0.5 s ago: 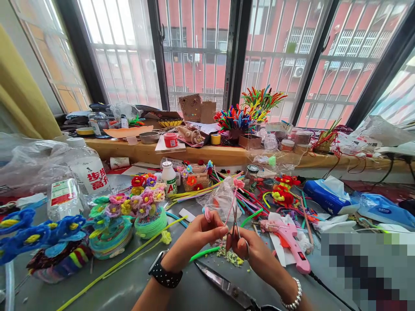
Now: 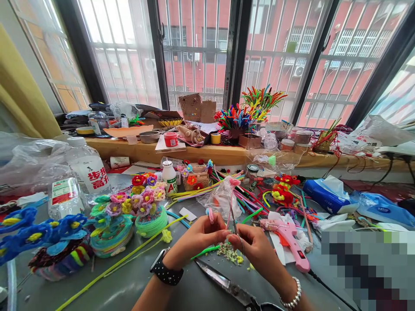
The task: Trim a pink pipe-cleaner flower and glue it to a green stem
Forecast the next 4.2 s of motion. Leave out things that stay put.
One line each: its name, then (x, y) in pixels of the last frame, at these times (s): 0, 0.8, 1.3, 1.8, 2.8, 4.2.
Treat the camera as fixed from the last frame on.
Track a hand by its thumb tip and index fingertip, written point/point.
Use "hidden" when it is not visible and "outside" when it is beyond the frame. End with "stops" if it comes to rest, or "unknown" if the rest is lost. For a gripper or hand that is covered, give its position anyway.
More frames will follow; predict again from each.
pink pipe-cleaner flower: (233, 186) (224, 188) (220, 188) (228, 190) (223, 190) (235, 192)
small metal scissors: (235, 228) (230, 238) (229, 237) (228, 239) (225, 236) (229, 235)
left hand: (232, 234)/(223, 236) (226, 223)/(221, 229) (228, 225)/(220, 230) (231, 230)/(221, 234) (230, 228)/(218, 233) (230, 223)/(223, 235)
right hand: (228, 235)/(242, 249) (220, 245)/(239, 255) (229, 252)/(228, 257) (227, 253)/(228, 258) (226, 249)/(229, 258) (231, 245)/(224, 256)

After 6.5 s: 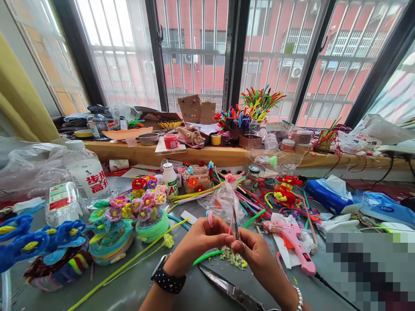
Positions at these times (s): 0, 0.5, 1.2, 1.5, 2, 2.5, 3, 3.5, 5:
pink pipe-cleaner flower: (231, 182) (232, 179) (233, 185) (240, 187) (239, 186) (236, 188) (235, 194) (240, 197) (230, 199)
left hand: (237, 238)/(230, 240) (233, 232)/(231, 238) (234, 230)/(232, 239) (235, 231)/(230, 233) (234, 235)/(226, 237) (233, 229)/(226, 234) (232, 227)/(225, 231) (232, 228)/(225, 235) (229, 225)/(227, 235)
right hand: (232, 240)/(239, 253) (229, 245)/(241, 253) (233, 243)/(237, 254) (229, 242)/(242, 253) (230, 237)/(244, 250) (232, 246)/(242, 256) (225, 246)/(241, 255) (232, 247)/(242, 257) (235, 252)/(237, 261)

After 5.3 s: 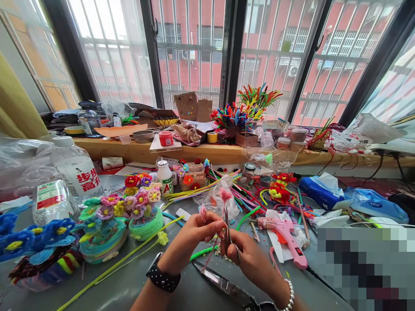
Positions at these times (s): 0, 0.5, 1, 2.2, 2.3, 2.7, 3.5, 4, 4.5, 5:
pink pipe-cleaner flower: (226, 198) (221, 199) (221, 200) (221, 198) (221, 199) (230, 198) (224, 193) (229, 193) (219, 192) (220, 191)
right hand: (231, 247)/(226, 258) (222, 245)/(224, 254) (224, 248)/(226, 256) (221, 248)/(223, 258) (219, 245)/(226, 257) (228, 243)/(220, 256) (223, 244)/(227, 254) (222, 246)/(224, 256) (220, 241)/(232, 255) (222, 237)/(234, 253)

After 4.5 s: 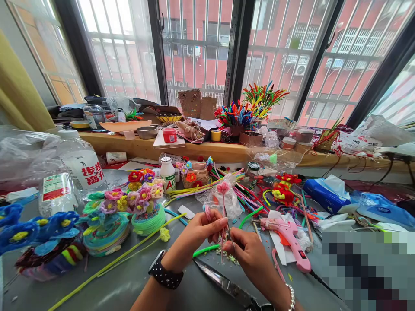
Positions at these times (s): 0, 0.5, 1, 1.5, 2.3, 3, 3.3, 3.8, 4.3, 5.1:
pink pipe-cleaner flower: (223, 191) (223, 189) (231, 196) (224, 195) (235, 200) (225, 197) stops
left hand: (228, 219)/(222, 232) (229, 219)/(223, 230) (234, 225)/(224, 232) (236, 228)/(224, 233) stops
right hand: (223, 240)/(234, 254) (224, 237)/(236, 252) (231, 240)/(222, 256) (228, 239)/(228, 254) (234, 239)/(228, 255) (228, 238)/(227, 252) (227, 237)/(228, 252) (230, 238)/(227, 255) stops

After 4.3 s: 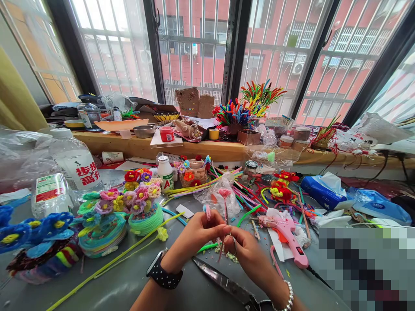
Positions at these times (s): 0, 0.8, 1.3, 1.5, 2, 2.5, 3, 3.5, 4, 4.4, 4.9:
pink pipe-cleaner flower: (224, 196) (224, 196) (228, 195) (225, 197) (229, 196) (230, 195) (233, 193) (237, 195) (233, 196) (235, 198) (229, 196)
small metal scissors: (230, 232) (230, 233) (231, 232) (231, 233) (230, 231) (231, 229) (230, 227) (233, 224) (233, 226) (238, 220) (236, 218)
left hand: (233, 230)/(224, 234) (233, 229)/(224, 235) (234, 228)/(224, 235) (234, 229)/(224, 235) (234, 227)/(225, 234) (233, 226)/(225, 233) (230, 222)/(226, 232) (232, 224)/(227, 234) (231, 222)/(228, 227) (226, 216)/(220, 227) (221, 212)/(216, 223)
right hand: (227, 236)/(223, 252) (228, 237)/(222, 251) (229, 236)/(223, 251) (227, 235)/(220, 249) (229, 234)/(224, 250) (230, 233)/(226, 247) (230, 234)/(224, 251) (230, 231)/(226, 243) (225, 230)/(235, 246) (231, 227)/(244, 232) (228, 231)/(243, 230)

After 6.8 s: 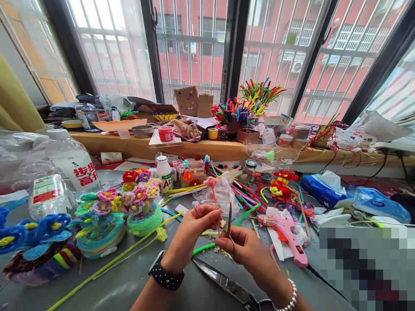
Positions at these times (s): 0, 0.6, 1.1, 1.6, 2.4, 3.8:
pink pipe-cleaner flower: (211, 186) (201, 180) (196, 179) (190, 179) (192, 178) (197, 178)
small metal scissors: (229, 229) (221, 233) (213, 243) (214, 245) (216, 246) (223, 237)
left hand: (222, 213)/(220, 218) (212, 204)/(212, 206) (209, 203)/(208, 202) (205, 200)/(204, 199) (206, 200)/(205, 199) (208, 201)/(207, 204)
right hand: (216, 239)/(223, 247) (230, 244)/(211, 265) (223, 264)/(208, 290) (213, 259)/(221, 276) (217, 257)/(217, 277) (218, 246)/(221, 259)

